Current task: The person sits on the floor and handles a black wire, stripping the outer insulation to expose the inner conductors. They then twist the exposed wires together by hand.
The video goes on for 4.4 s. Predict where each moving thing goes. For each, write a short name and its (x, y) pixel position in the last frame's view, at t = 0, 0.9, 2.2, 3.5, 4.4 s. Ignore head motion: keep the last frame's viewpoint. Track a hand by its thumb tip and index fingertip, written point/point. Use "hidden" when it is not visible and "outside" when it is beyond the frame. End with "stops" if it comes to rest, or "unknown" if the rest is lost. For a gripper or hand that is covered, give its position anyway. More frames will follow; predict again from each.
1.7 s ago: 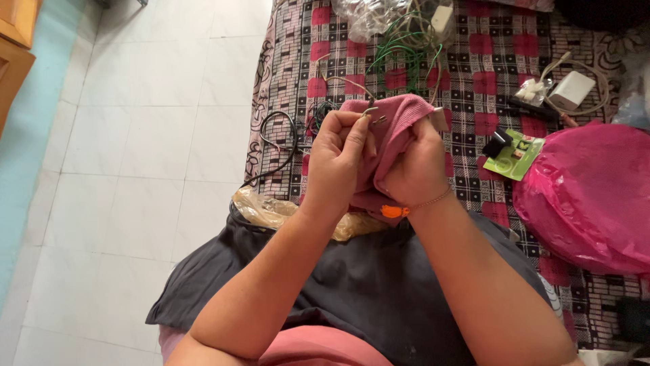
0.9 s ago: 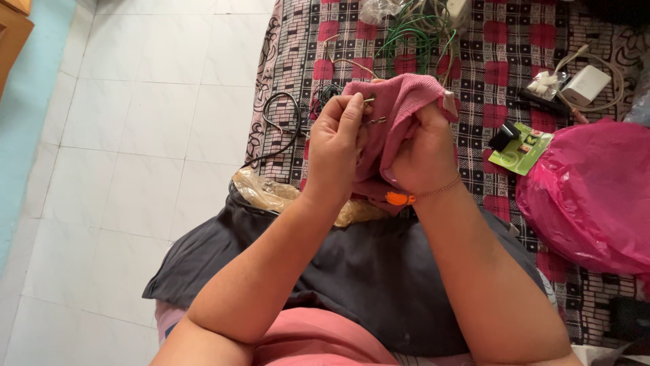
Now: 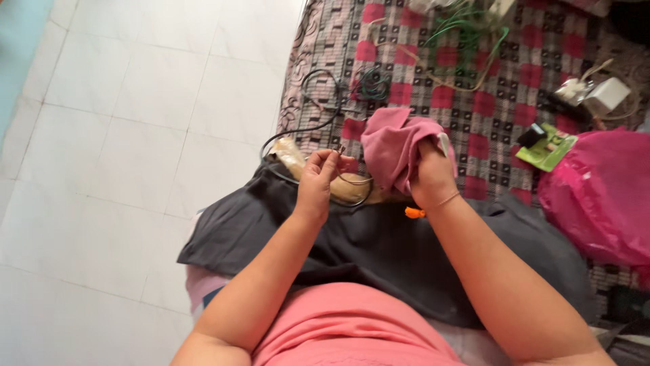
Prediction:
pink towel: (394, 145) (386, 150) (386, 157) (360, 165) (464, 135)
black cable with stripped ends: (284, 134) (262, 117) (268, 122) (264, 120) (269, 160)
left hand: (333, 155)/(337, 155) (334, 176)/(336, 168) (322, 174)/(338, 174) (282, 156)/(315, 152) (332, 192)/(341, 172)
right hand: (422, 132)/(415, 126) (371, 164)/(368, 153) (353, 168)/(352, 159) (317, 199)/(311, 173) (539, 104)/(531, 92)

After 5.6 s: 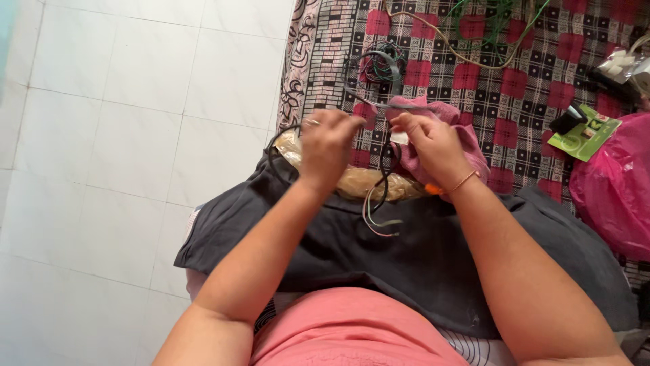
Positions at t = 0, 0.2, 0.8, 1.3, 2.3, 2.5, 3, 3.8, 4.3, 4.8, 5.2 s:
pink towel: (452, 132) (452, 132) (424, 126) (406, 102) (444, 109) (411, 113) (418, 123) (458, 110) (473, 129) stops
black cable with stripped ends: (384, 168) (382, 174) (374, 162) (375, 168) (389, 180) (387, 193) (379, 195) (372, 191) (375, 186) (380, 182) (379, 182)
left hand: (354, 129)/(359, 121) (385, 149)/(381, 134) (364, 158)/(360, 131) (368, 145)/(364, 138) (365, 154)/(368, 151) (409, 134)/(409, 138) (395, 177)/(389, 196) (386, 167)/(399, 178) (387, 154)/(399, 157) (386, 153)/(392, 154) (386, 143)/(396, 151)
right hand: (404, 124)/(396, 126) (391, 128)/(383, 133) (430, 157)/(423, 132) (407, 139)/(397, 105) (459, 102)/(458, 92) (412, 117)/(409, 110) (426, 113)/(421, 98) (487, 83)/(490, 71) (407, 125)/(394, 123) (395, 136)/(380, 133) (395, 135)/(382, 127)

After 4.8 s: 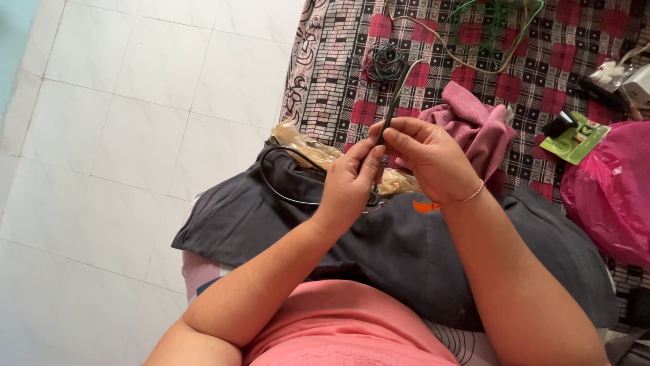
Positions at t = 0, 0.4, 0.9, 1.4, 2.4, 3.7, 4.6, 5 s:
black cable with stripped ends: (374, 178) (372, 178) (361, 181) (358, 179) (362, 178) (355, 171) stops
left hand: (381, 149)/(388, 151) (381, 138)/(391, 147) (380, 135)/(385, 133) (372, 129)/(377, 128) (369, 127)/(363, 132) (357, 118)/(360, 115) (355, 115)/(359, 111) (348, 112)/(360, 111)
right hand: (391, 132)/(376, 129) (391, 131)/(378, 123) (393, 127)/(385, 123) (392, 126)/(383, 124) (383, 136)/(375, 137) (374, 145)/(368, 145) (368, 151)/(364, 151) (365, 155)/(362, 152)

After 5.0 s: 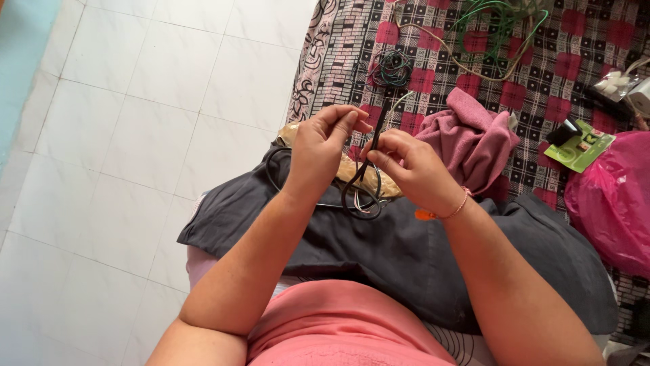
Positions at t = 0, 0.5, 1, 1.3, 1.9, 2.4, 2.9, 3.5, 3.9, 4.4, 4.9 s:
black cable with stripped ends: (356, 177) (358, 177) (359, 177) (359, 178) (362, 178) (361, 178) (370, 187) (373, 194) (373, 196) (363, 177) (366, 178)
left hand: (354, 115)/(365, 113) (364, 122)/(361, 123) (365, 122)/(359, 126) (363, 121)/(365, 118) (369, 126)/(365, 127) (379, 135)/(378, 133) (394, 147)/(391, 145) (397, 151)/(394, 150) (394, 156)/(390, 156) (378, 131)/(374, 128) (378, 123)/(374, 120)
right hand: (369, 157)/(366, 154) (370, 157)/(366, 157) (370, 158)/(368, 156) (369, 158)/(367, 158) (370, 161)/(371, 161) (387, 139)/(386, 117) (397, 143)/(395, 134) (422, 124)/(421, 120) (464, 103)/(460, 102) (380, 151)/(371, 139) (377, 153)/(374, 145)

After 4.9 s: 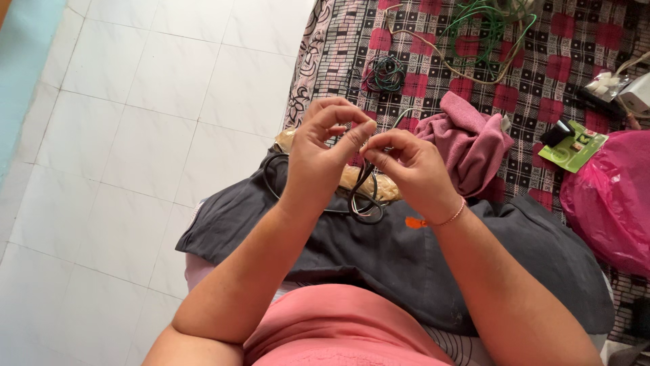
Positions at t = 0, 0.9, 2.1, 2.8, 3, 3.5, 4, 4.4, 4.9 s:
black cable with stripped ends: (361, 181) (364, 185) (371, 202) (371, 202) (371, 200) (365, 190) (370, 198) (374, 204) (376, 207)
left hand: (370, 127)/(366, 124) (375, 150)/(380, 142) (393, 164)/(386, 164) (392, 166)/(385, 165) (388, 159)/(384, 159) (378, 149)/(380, 151) (387, 162)/(384, 161) (392, 170)/(389, 168) (395, 173)/(389, 172)
right hand: (371, 156)/(368, 148) (385, 143)/(384, 139) (425, 122)/(427, 120) (476, 97)/(471, 91) (494, 90)/(481, 76) (388, 148)/(381, 139) (392, 137)/(394, 136) (400, 131)/(400, 131) (406, 126)/(407, 127)

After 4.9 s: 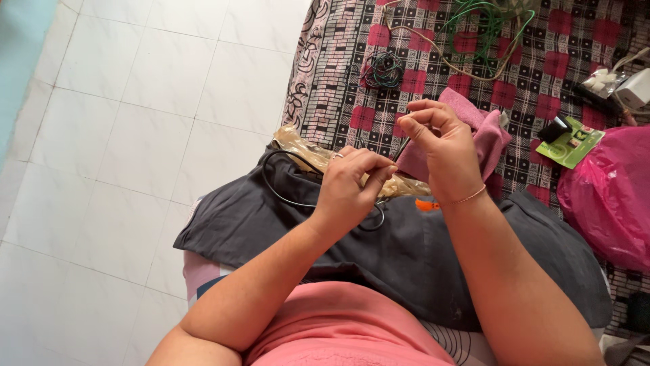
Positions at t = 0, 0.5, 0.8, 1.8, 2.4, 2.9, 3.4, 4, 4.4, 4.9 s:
black cable with stripped ends: (376, 204) (370, 199) (368, 198) (376, 206) (372, 200) (373, 197) stops
left hand: (394, 170)/(389, 169) (384, 166)/(381, 166) (382, 165)/(377, 163) (402, 165)/(400, 157) (396, 141)/(402, 129) (394, 141)/(397, 135) (395, 143)/(394, 135) (387, 139)/(387, 138) stops
right hand: (406, 122)/(407, 123) (416, 118)/(410, 113) (422, 121)/(418, 117) (427, 116)/(417, 116) (416, 123)/(411, 122) (412, 127)/(408, 124) (410, 125)/(407, 126) (422, 113)/(417, 88) (394, 141)/(395, 130) (393, 136)/(401, 131)

